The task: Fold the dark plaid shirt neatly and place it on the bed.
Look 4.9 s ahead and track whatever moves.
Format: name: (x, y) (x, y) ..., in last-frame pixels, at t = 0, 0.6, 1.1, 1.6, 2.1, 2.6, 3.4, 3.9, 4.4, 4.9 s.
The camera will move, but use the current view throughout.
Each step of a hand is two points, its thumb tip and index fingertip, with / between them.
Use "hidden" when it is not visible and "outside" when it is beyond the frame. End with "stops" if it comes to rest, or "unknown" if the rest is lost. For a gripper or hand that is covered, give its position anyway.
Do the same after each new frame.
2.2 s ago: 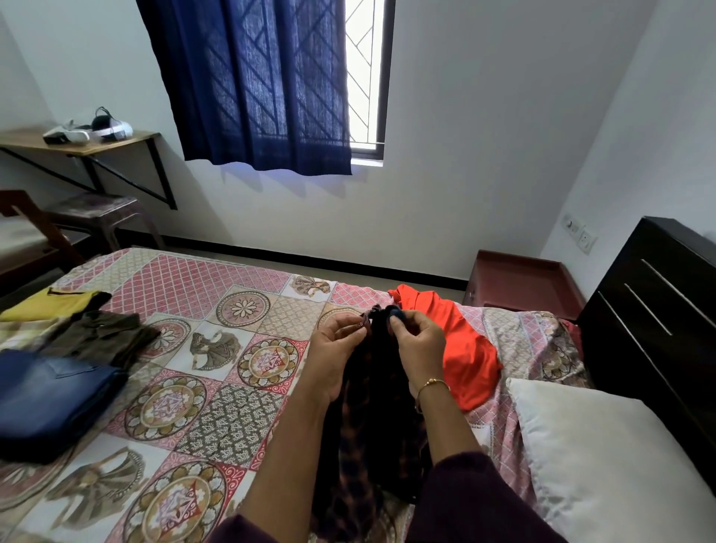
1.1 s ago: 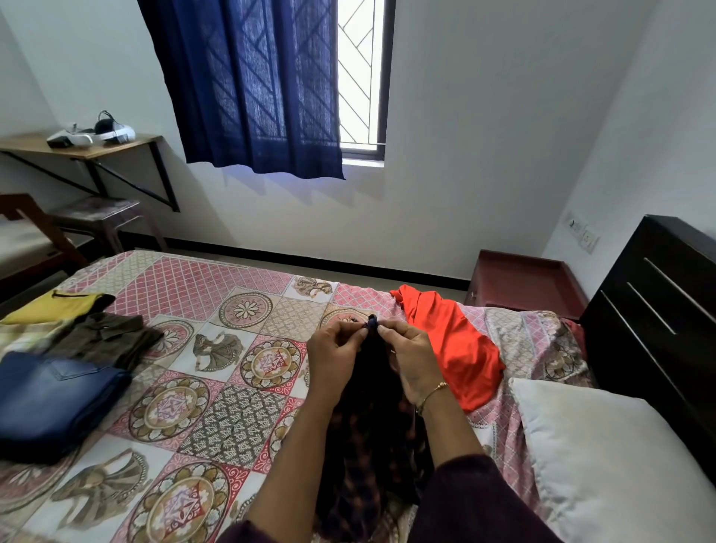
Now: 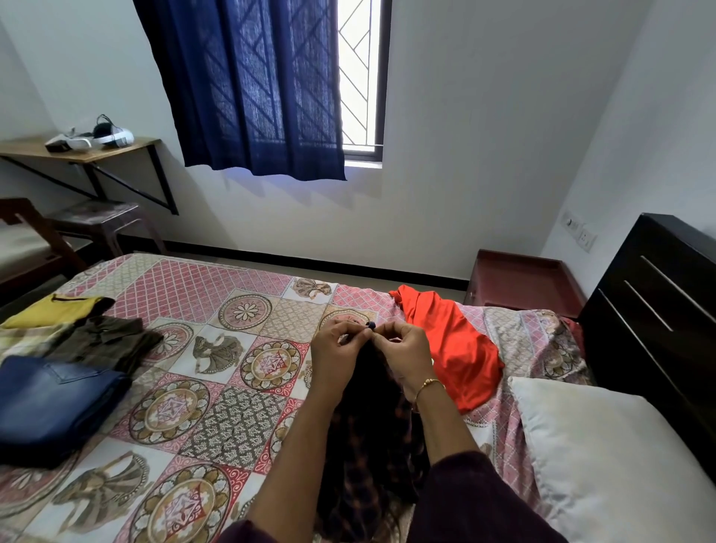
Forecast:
dark plaid shirt: (371, 431) (373, 426) (373, 430) (382, 424) (386, 428) (381, 430) (376, 427) (372, 431) (371, 428) (365, 431)
left hand: (364, 330)/(364, 330) (352, 314)/(363, 316) (376, 347)/(373, 338) (353, 344)/(363, 353) (378, 366)/(373, 360) (361, 331)/(358, 340) (374, 336)/(380, 324) (369, 335)/(375, 330) (368, 331)/(366, 330) (373, 341)/(380, 334)
right hand: (368, 335)/(372, 339) (350, 356)/(361, 339) (393, 324)/(392, 311) (416, 331)/(415, 316) (414, 326)/(414, 310) (396, 344)/(405, 303) (384, 330)/(399, 309) (378, 333)/(399, 300) (381, 332)/(397, 300) (377, 340)/(392, 322)

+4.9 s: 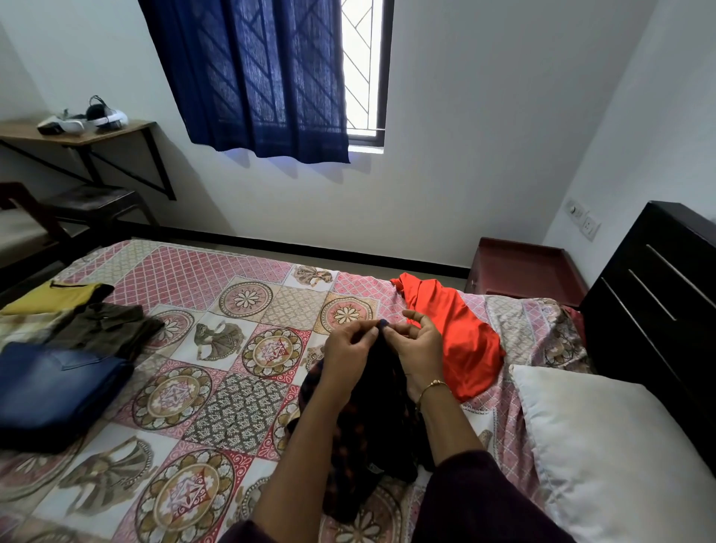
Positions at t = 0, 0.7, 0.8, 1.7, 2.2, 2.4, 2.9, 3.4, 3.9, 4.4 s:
dark plaid shirt: (369, 421) (367, 431) (366, 430) (358, 421) (359, 408) (356, 407) (349, 412) (339, 419) (343, 409) (336, 409)
left hand: (377, 332)/(384, 324) (357, 342)/(361, 335) (355, 341)/(356, 338) (350, 321)/(347, 334) (354, 314)/(367, 317) (357, 312)/(368, 315) (357, 325)/(363, 327) (347, 324)/(353, 329) (362, 344)/(363, 340) (350, 320)/(358, 325)
right hand: (381, 330)/(397, 312) (373, 340)/(386, 329) (370, 336)/(383, 327) (362, 324)/(373, 311) (361, 317)/(363, 313) (364, 320)/(363, 315) (361, 323)/(358, 323) (350, 325)/(352, 334) (373, 294)/(369, 300) (353, 336)/(352, 315)

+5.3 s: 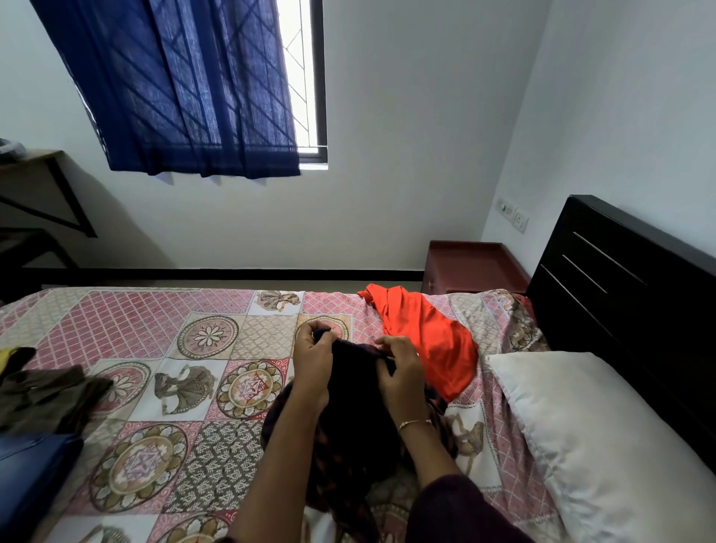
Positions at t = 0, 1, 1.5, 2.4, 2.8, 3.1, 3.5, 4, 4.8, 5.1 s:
dark plaid shirt: (356, 428) (372, 434) (372, 428) (377, 435) (376, 437) (375, 438) (375, 441) (373, 444) stops
left hand: (332, 334)/(330, 330) (377, 342)/(378, 334) (373, 343)/(378, 330) (379, 345)/(378, 338) (379, 352)/(381, 346) (376, 353)/(383, 348) (385, 356)/(382, 338) (367, 360)/(373, 352) (362, 358)/(372, 354) (360, 347)/(359, 346)
right hand: (376, 356)/(371, 347) (384, 338)/(384, 333) (380, 339)/(374, 336) (388, 347)/(379, 345) (384, 350)/(386, 350) (381, 349)/(381, 349) (389, 346)/(385, 347) (374, 355)/(374, 357) (371, 361)/(374, 362) (374, 354)/(377, 354)

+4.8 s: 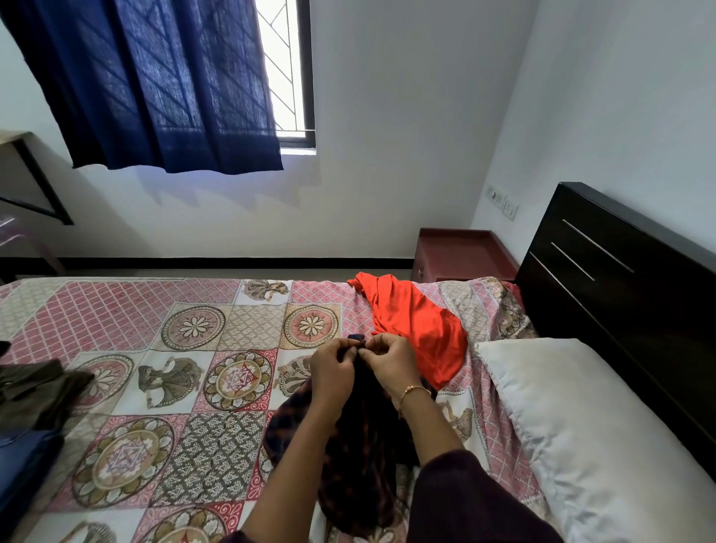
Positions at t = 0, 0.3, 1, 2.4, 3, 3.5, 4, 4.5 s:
dark plaid shirt: (358, 437) (358, 436) (358, 433) (379, 406) (381, 391) (388, 381) (389, 391) (384, 392)
left hand: (351, 349)/(360, 345) (348, 338)/(347, 337) (355, 333)/(360, 339) (377, 323)/(386, 316) (372, 292)/(379, 302) (371, 284)/(376, 285) (364, 305)/(362, 295) (390, 303)/(389, 303)
right hand: (359, 352)/(362, 353) (363, 345)/(366, 345) (366, 336)/(369, 337) (390, 328)/(381, 319) (388, 321)/(385, 319) (412, 307)/(409, 304) (383, 322)/(385, 317) (392, 310)/(398, 307)

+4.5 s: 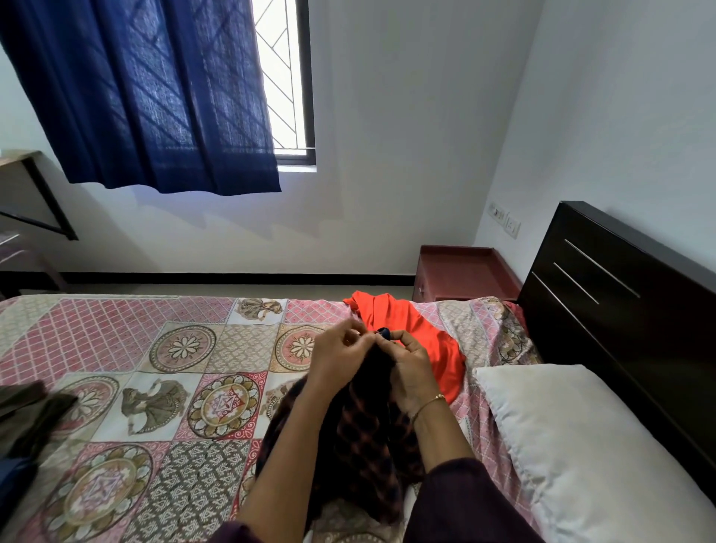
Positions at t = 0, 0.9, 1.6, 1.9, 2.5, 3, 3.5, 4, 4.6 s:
left hand: (369, 333)/(366, 334) (357, 333)/(357, 328) (364, 330)/(361, 335) (362, 338)/(366, 336) (355, 337)/(356, 339) (342, 323)/(349, 320) (358, 377)/(350, 378) (362, 353)/(370, 358) (370, 331)/(373, 323)
right hand: (371, 340)/(376, 338) (364, 336)/(365, 330) (375, 335)/(365, 329) (369, 336)/(367, 337) (367, 338)/(367, 342) (348, 358)/(355, 346) (390, 328)/(388, 321) (404, 327)/(404, 324) (383, 330)/(382, 310)

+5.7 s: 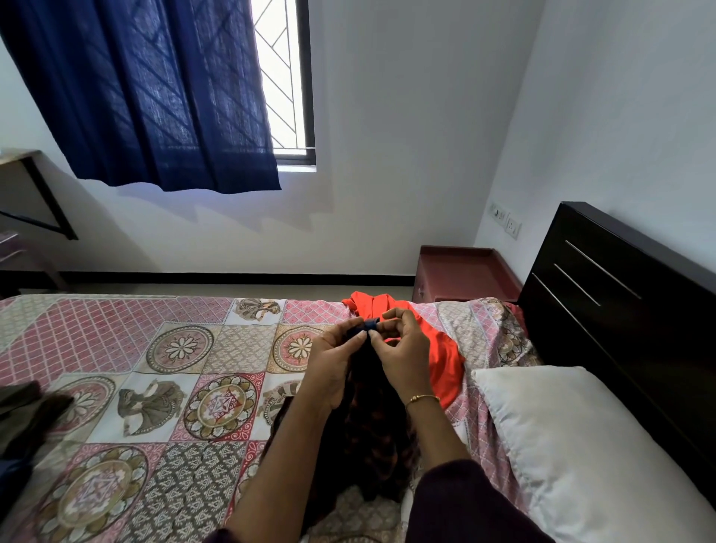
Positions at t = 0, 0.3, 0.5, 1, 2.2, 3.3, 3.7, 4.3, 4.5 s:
left hand: (368, 337)/(370, 320) (366, 341)/(366, 322) (365, 339)/(362, 321) (366, 343)/(357, 321) (362, 345)/(362, 343) (364, 331)/(356, 296) (384, 344)/(371, 346) (361, 342)/(365, 341) (344, 341)/(352, 339)
right hand: (372, 333)/(381, 320) (376, 331)/(388, 319) (373, 333)/(382, 323) (377, 343)/(381, 330) (379, 345)/(389, 320) (366, 344)/(364, 344) (381, 338)/(375, 336) (388, 341)/(380, 335) (406, 334)/(398, 328)

